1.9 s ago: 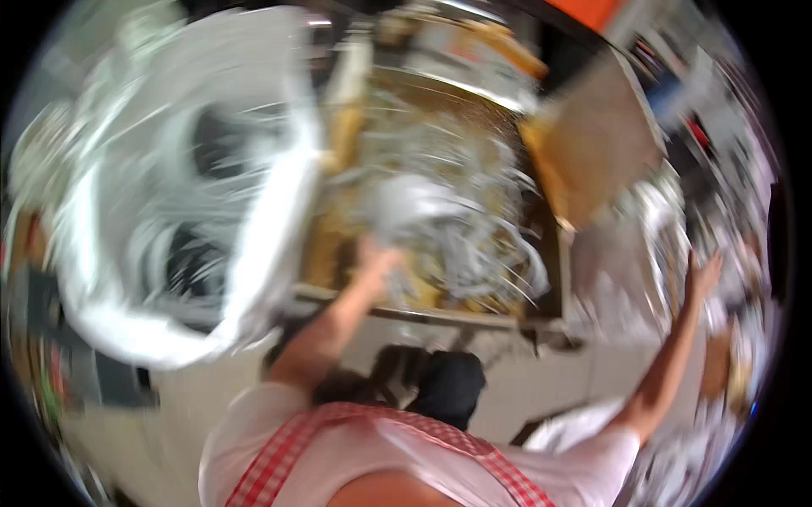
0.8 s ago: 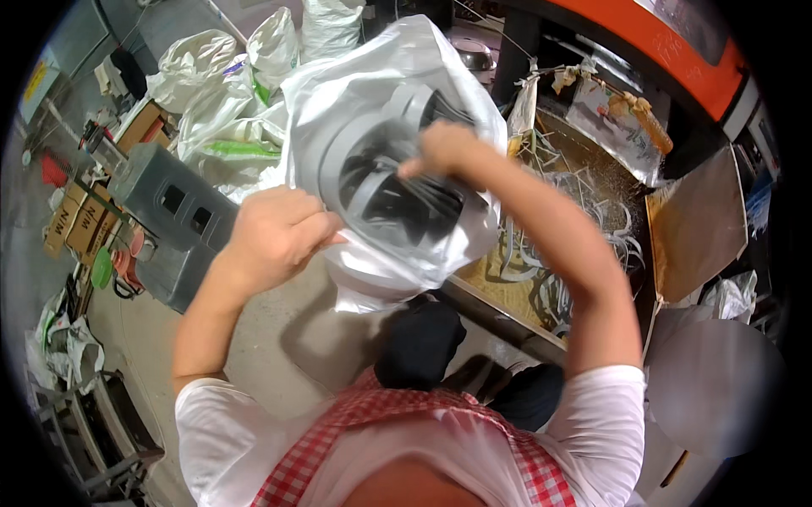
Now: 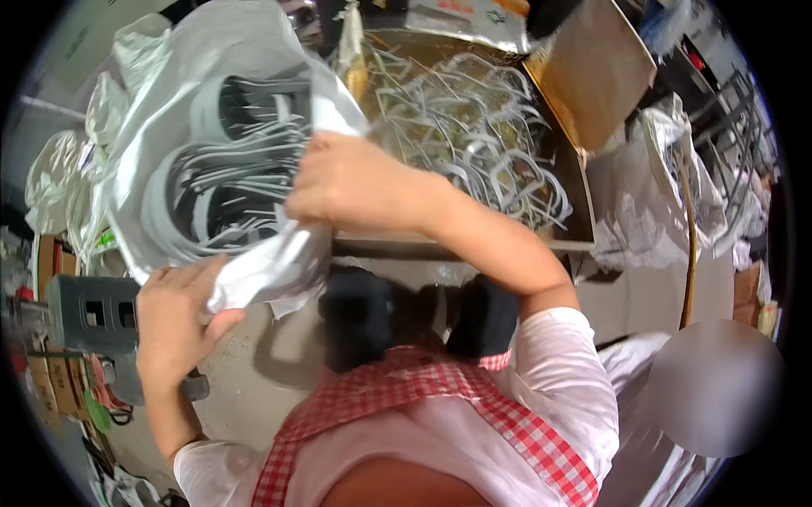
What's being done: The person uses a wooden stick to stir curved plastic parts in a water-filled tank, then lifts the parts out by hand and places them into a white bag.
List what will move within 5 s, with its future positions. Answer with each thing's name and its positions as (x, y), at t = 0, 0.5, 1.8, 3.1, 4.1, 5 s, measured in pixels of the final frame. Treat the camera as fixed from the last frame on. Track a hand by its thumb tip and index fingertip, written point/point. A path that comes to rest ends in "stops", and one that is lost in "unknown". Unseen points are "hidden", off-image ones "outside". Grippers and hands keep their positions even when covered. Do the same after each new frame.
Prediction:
bunch of curved grey plastic handles: hidden hidden (535, 180) (460, 136) (497, 147) (427, 166)
left hand: (250, 327)/(221, 268) (443, 247)/(445, 239) (461, 242)/(462, 232) (415, 170)/(419, 169) (422, 175)/(398, 153) (432, 172)/(428, 166)
right hand: (313, 218)/(308, 211) (443, 176)/(447, 167) (534, 194)/(538, 189) (486, 146)/(488, 144) (498, 168)/(511, 147) (459, 176)/(457, 150)

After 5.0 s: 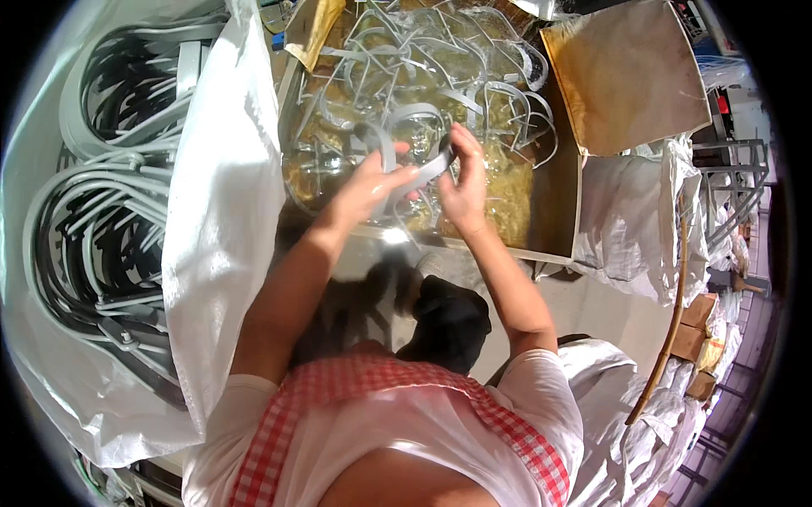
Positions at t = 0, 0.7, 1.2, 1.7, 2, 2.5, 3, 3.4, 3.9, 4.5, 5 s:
bunch of curved grey plastic handles: (409, 152) (387, 187) (386, 163) (386, 139) (385, 128) (389, 165) (364, 171) (365, 157) (365, 156) (366, 147) (419, 180)
left hand: (414, 167)/(409, 148) (413, 191)/(413, 191) (404, 188)/(397, 197) (401, 170)/(399, 172) (407, 174)/(394, 170) (392, 150)/(400, 134) (363, 136)/(381, 138) (388, 149)/(396, 143) (388, 133)/(401, 124) (381, 144)/(396, 123) (446, 206)/(446, 193)
right hand: (447, 172)/(455, 140) (452, 140)/(438, 149) (488, 124)/(473, 118) (573, 130)/(565, 117) (519, 102)/(510, 96) (417, 226)/(406, 193) (455, 143)/(475, 123) (449, 140)/(463, 139) (490, 177)/(481, 160) (517, 175)/(516, 156) (439, 120)/(435, 117)

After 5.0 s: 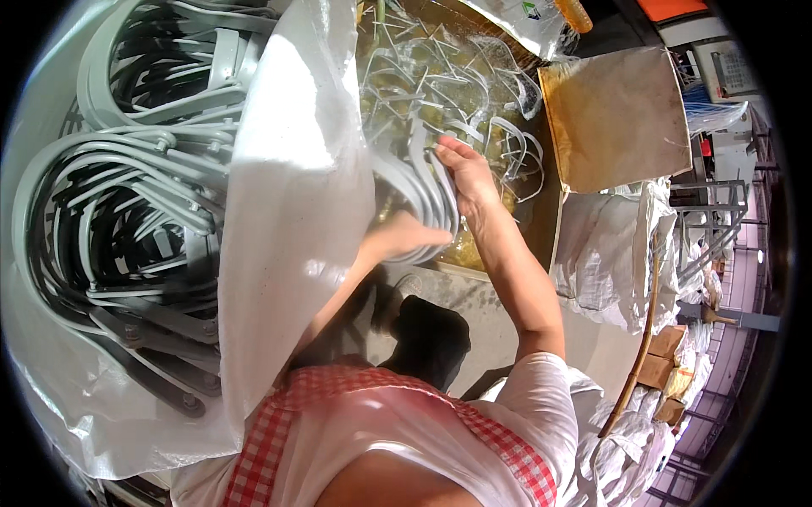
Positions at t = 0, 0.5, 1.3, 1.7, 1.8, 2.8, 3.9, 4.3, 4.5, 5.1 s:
bunch of curved grey plastic handles: (416, 203) (426, 218) (436, 136) (418, 125) (417, 125) (458, 173) (211, 10) (190, 53) (134, 71) (134, 71)
left hand: (441, 229)/(440, 217) (438, 269)/(468, 247) (409, 183)/(380, 156) (394, 166)/(386, 158) (389, 164)/(380, 156) (396, 185)/(373, 160) outside outside unknown
right hand: (442, 148)/(437, 144) (428, 169)/(420, 140) (462, 153)/(470, 140) (496, 183)/(456, 158) (457, 187)/(444, 178) (610, 258)/(646, 227) outside outside (454, 117)/(447, 123) (442, 215)/(442, 211)

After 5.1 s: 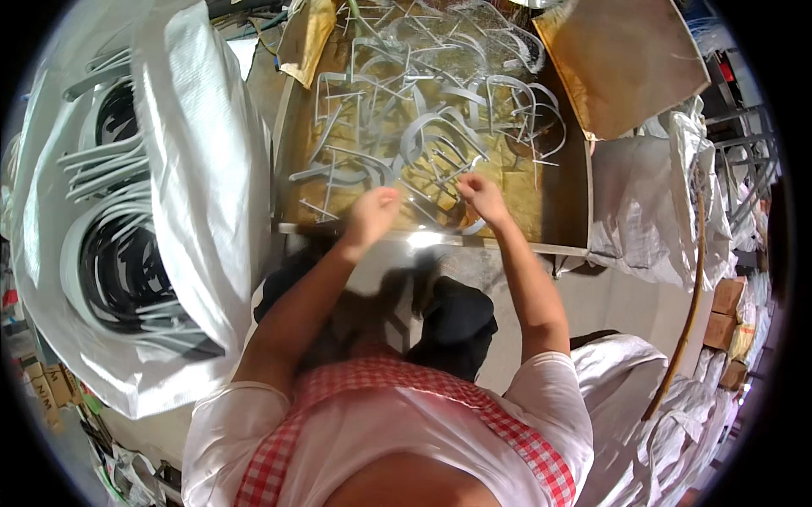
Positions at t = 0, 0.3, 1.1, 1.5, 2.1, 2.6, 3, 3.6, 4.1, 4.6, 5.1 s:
bunch of curved grey plastic handles: hidden hidden (412, 158) (403, 141) (337, 146) (353, 142) (370, 146) (374, 146) (372, 156) (380, 165) (403, 185)
left hand: (396, 203)/(394, 194) (407, 202)/(405, 189) (403, 186)/(393, 174) (398, 166)/(389, 164) (346, 136)/(353, 132) (404, 185)/(397, 176) (398, 174)/(397, 166) (412, 166)/(404, 150) (390, 157)/(403, 145) (413, 175)/(417, 146) (416, 231)/(450, 192)
right hand: (457, 187)/(459, 183) (401, 193)/(414, 176) (491, 123)/(489, 131) (444, 159)/(453, 153) (411, 180)/(414, 159) (405, 149)/(421, 144) (477, 154)/(509, 151) (471, 174)/(489, 161) (497, 157)/(494, 151) (420, 166)/(396, 146) (397, 149)/(380, 115)

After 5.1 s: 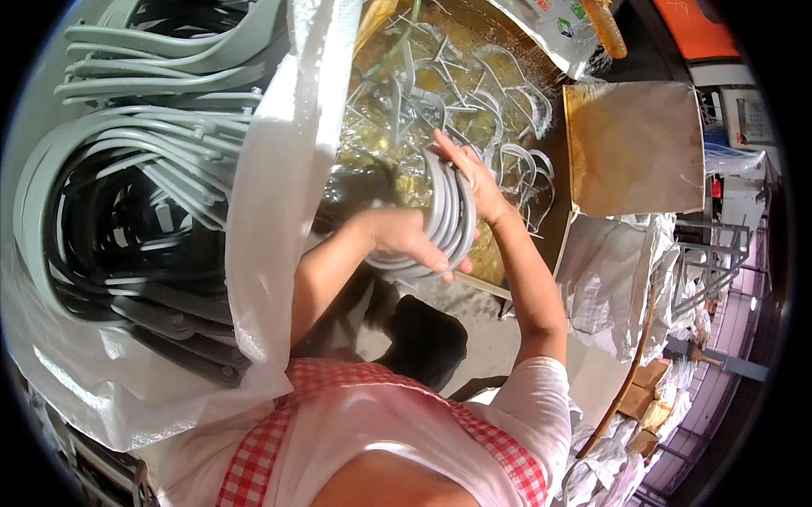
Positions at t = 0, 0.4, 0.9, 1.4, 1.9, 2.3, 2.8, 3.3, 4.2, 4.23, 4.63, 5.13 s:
bunch of curved grey plastic handles: (438, 215) (442, 196) (438, 123) (424, 121) (478, 195) (496, 192) (689, 346) outside (205, 26) stops
left hand: (445, 267)/(476, 236) (437, 171)/(444, 164) (404, 157)/(395, 138) (399, 160)/(386, 144) (430, 203)/(455, 180) (426, 222)/(427, 167) unknown
right hand: (440, 177)/(437, 138) (460, 174)/(459, 152) (502, 168)/(479, 140) (445, 166)/(451, 159) (456, 190)/(469, 169) (487, 227)/(506, 184) (583, 187)/(642, 105) outside (459, 238)/(460, 224) (453, 245)/(454, 232) (417, 237)/(428, 201) (398, 238)/(408, 230)

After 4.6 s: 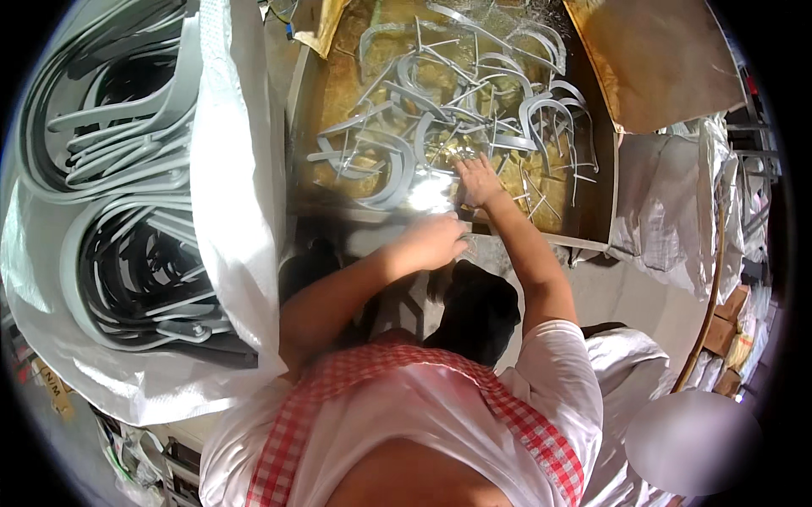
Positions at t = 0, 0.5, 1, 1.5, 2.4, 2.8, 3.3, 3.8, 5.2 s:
bunch of curved grey plastic handles: hidden hidden (448, 112) (427, 139) (393, 136) (460, 133) (408, 134) (378, 145) (406, 121)
left hand: (460, 245)/(461, 230) (454, 227)/(448, 221) (462, 165)/(449, 143) (376, 124)/(385, 129) (401, 120)/(408, 109) (475, 195)/(459, 177) (441, 151)/(447, 137) (413, 127)/(410, 114) (444, 132)/(447, 114)
right hand: (456, 197)/(457, 158) (436, 203)/(446, 192) (464, 129)/(460, 124) (572, 119)/(563, 125) (536, 152)/(538, 146) (501, 136)/(488, 135) (492, 138)/(516, 121) (459, 127)/(459, 136) (493, 170)/(482, 168)

